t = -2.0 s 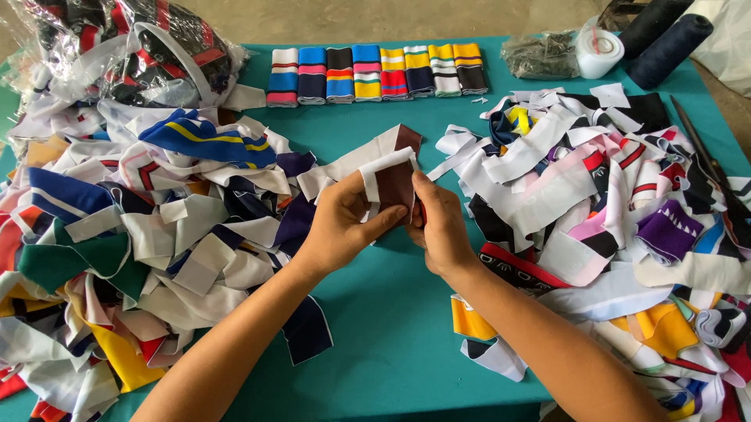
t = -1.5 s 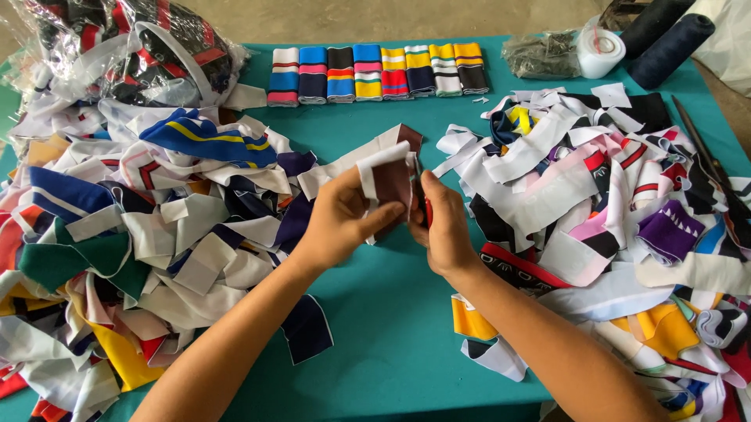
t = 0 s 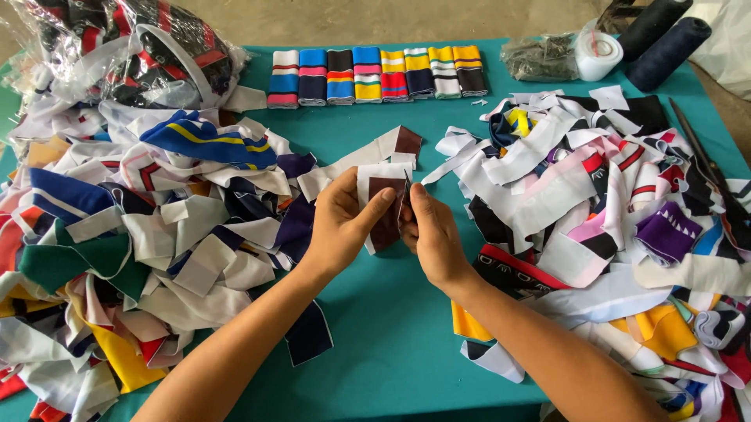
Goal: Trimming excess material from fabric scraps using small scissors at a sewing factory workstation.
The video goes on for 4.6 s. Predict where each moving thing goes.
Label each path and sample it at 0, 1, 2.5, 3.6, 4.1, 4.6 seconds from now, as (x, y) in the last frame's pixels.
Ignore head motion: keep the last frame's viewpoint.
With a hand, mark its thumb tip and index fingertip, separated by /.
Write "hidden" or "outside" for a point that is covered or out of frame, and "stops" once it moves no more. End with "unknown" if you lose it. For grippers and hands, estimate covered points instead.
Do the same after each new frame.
maroon and white fabric scrap: (384, 206) (383, 207) (382, 209) (383, 209) (365, 198) (376, 210)
small red-handled thread snips: (410, 197) (410, 200) (408, 201) (409, 200) (426, 202) (428, 182)
left hand: (394, 187)/(390, 183) (399, 189)/(382, 205) (401, 192)/(382, 205) (398, 189)/(398, 190) (358, 165)/(367, 175) (389, 214)/(384, 222)
right hand: (420, 187)/(400, 220) (418, 191)/(398, 224) (414, 189)/(405, 224) (415, 187)/(405, 224) (436, 173)/(410, 206) (397, 197)/(394, 197)

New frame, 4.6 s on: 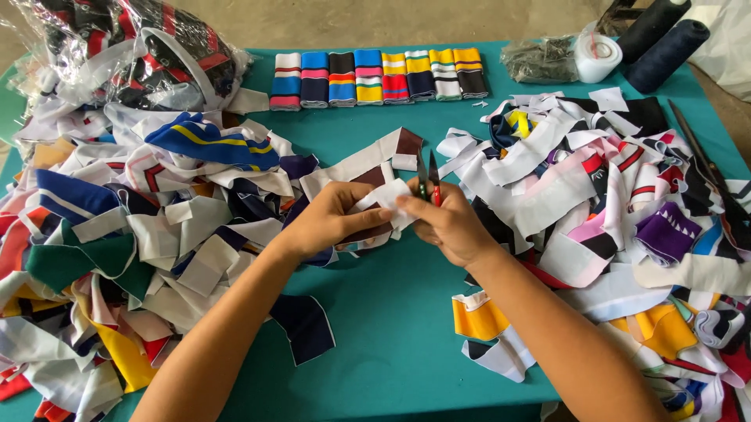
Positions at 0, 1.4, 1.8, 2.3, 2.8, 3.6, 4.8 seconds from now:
maroon and white fabric scrap: (378, 211) (407, 207) (383, 209) (364, 202) (370, 200) stops
small red-handled thread snips: (429, 183) (446, 172) (438, 178) (431, 185) (426, 184) (438, 188) (429, 188)
left hand: (391, 215)/(386, 223) (411, 211)/(411, 216) (382, 196)/(367, 152) (372, 189)/(370, 167) (383, 202)/(383, 164) (382, 202)/(377, 160) (380, 202)/(380, 166)
right hand: (399, 198)/(396, 198) (419, 190)/(420, 190) (436, 188)/(434, 168) (431, 164)/(429, 200) (424, 169)/(439, 206) (414, 177)/(441, 210) (400, 174)/(427, 203)

